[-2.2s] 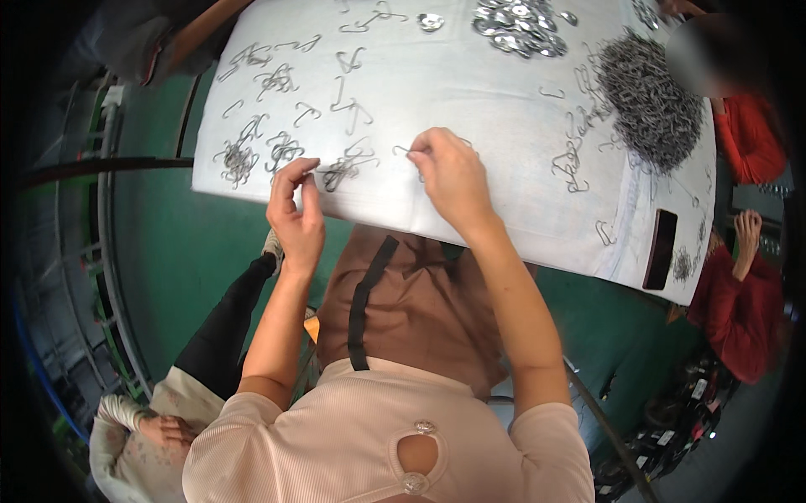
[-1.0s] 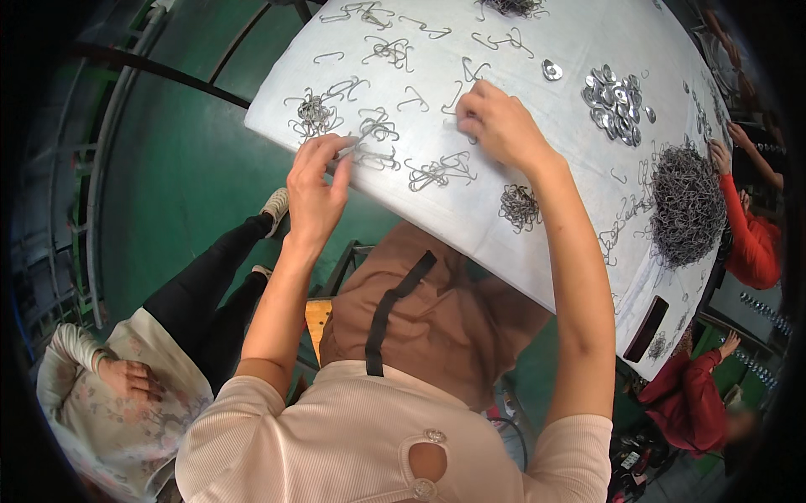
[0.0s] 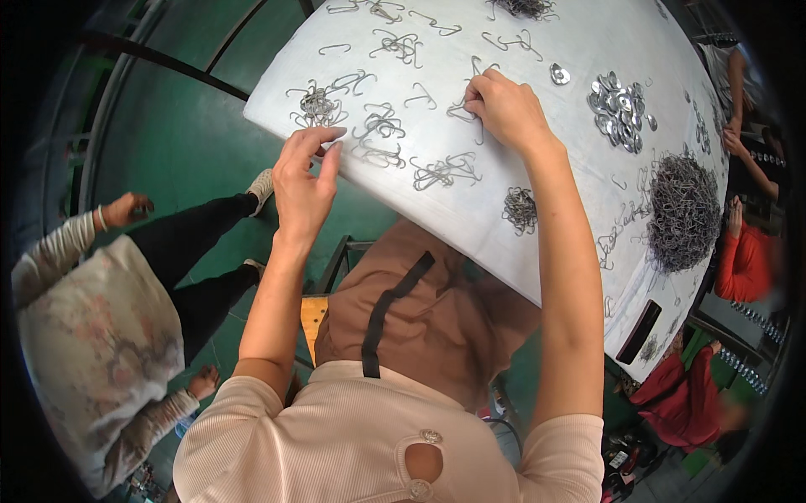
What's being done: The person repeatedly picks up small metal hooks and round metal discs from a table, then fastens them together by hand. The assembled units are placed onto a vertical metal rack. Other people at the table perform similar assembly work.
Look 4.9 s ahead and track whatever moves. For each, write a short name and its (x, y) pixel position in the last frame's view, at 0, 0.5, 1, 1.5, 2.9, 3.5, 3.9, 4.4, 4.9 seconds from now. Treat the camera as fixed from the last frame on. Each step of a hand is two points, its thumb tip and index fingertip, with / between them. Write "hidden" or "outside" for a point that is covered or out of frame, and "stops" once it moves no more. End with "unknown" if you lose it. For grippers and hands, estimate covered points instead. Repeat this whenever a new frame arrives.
small wire hook: (463, 93) (463, 93) (467, 91) (475, 119) hidden hidden hidden hidden hidden
small wire hook: (417, 99) (417, 99) (417, 99) (417, 99) (417, 99) (413, 96) (520, 120) hidden hidden
left hand: (336, 147)/(339, 130) (338, 153)/(342, 137) (333, 154)/(337, 140) (370, 162)/(381, 147) (436, 197)/(431, 156) (429, 195)/(434, 159) (430, 194)/(431, 158) (440, 165)/(460, 149) (444, 154)/(465, 139)
right hand: (476, 101)/(477, 101) (470, 153)/(474, 151) (484, 90)/(482, 84) (477, 118)/(478, 117) (469, 122)/(472, 114) (426, 95)/(428, 89) (525, 131)/(527, 131) (532, 130)/(532, 123) (521, 122)/(523, 121)

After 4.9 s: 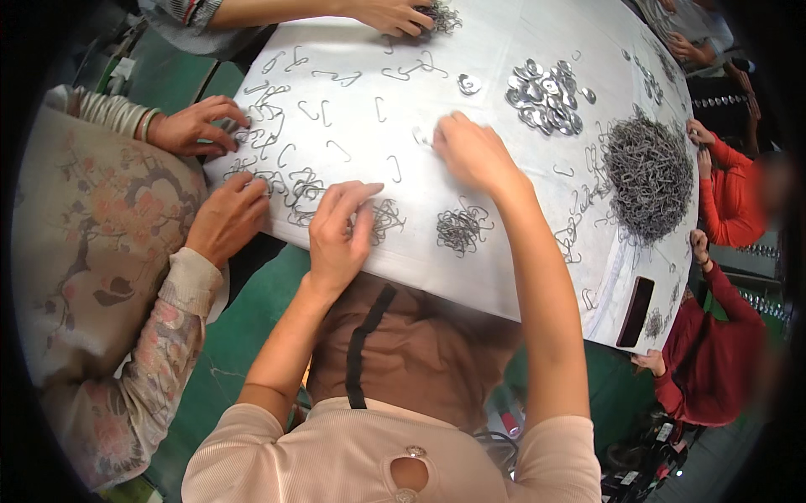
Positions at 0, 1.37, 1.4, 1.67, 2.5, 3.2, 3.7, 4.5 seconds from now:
chain of metal discs and hooks: hidden hidden hidden hidden (617, 201) (595, 266) (578, 235) (614, 237)
pile of shiny metal discs: (544, 97) (567, 104) (562, 102) (528, 84) (554, 111) stops
left hand: (364, 205)/(377, 186) (555, 101)/(560, 90) (564, 94)/(568, 83) (576, 104)/(585, 90) (530, 190)/(540, 183) (553, 191)/(551, 169) (569, 245)/(569, 235) (560, 135)/(570, 121)
right hand: (441, 144)/(445, 141) (558, 209)/(563, 191) (550, 214)/(552, 196) (584, 237)/(581, 230) (622, 197)/(627, 194) (603, 271)/(599, 262) (593, 241)/(587, 235) (628, 239)/(623, 235)

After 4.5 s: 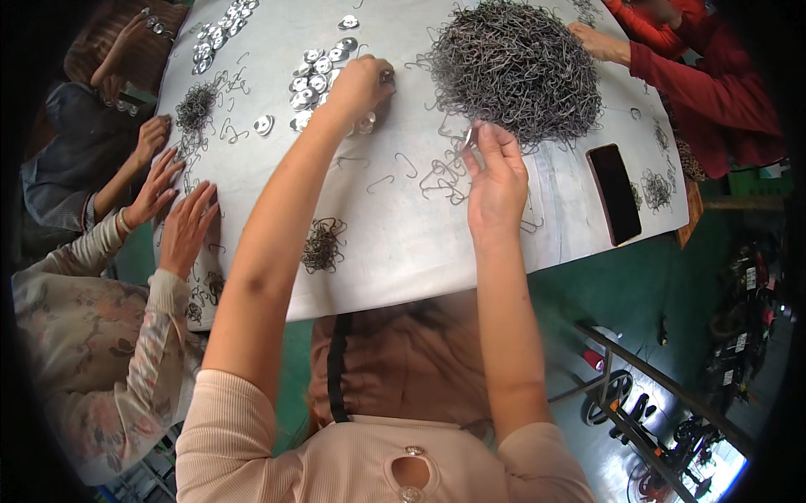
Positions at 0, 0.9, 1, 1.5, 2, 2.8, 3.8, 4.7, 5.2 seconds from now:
chain of metal discs and hooks: (470, 137) (388, 126) (364, 125) (314, 143) (373, 146) (367, 141) (324, 155) (356, 169) (368, 139)
small wire hook: hidden hidden (418, 118) (392, 140) (386, 106) hidden hidden hidden hidden
small wire hook: hidden hidden hidden hidden hidden hidden (354, 139) (375, 115) (388, 100)
left hand: (387, 88)/(389, 68) (368, 127)/(369, 120) (349, 122)/(351, 114) (302, 148)/(306, 143) (354, 149)/(357, 142) (349, 122)/(351, 120) (305, 145)/(308, 138) (347, 160)/(347, 150) (330, 131)/(325, 118)
right hand: (487, 126)/(482, 126) (391, 139)/(402, 134) (405, 134)/(413, 128) (388, 147)/(398, 141) (387, 122)/(387, 122) (372, 147)/(382, 140) (354, 154)/(357, 145) (371, 128)/(375, 127) (384, 112)/(390, 102)

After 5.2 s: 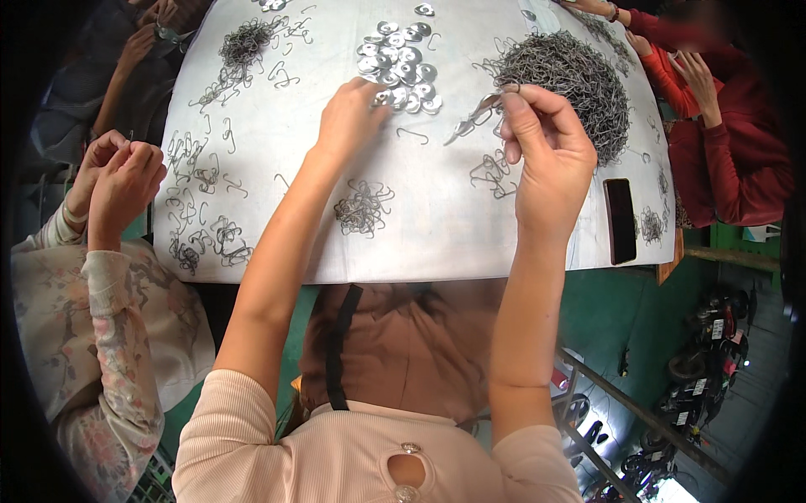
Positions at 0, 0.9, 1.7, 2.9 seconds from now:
chain of metal discs and hooks: (479, 114) (447, 133) (418, 98) (402, 124)
left hand: (387, 102)/(382, 89) (435, 99)/(428, 91) (410, 77)/(402, 68) (380, 117)/(375, 104)
right hand: (506, 97)/(507, 90) (467, 121)/(478, 117) (506, 151)/(510, 147) (511, 193)/(516, 187)

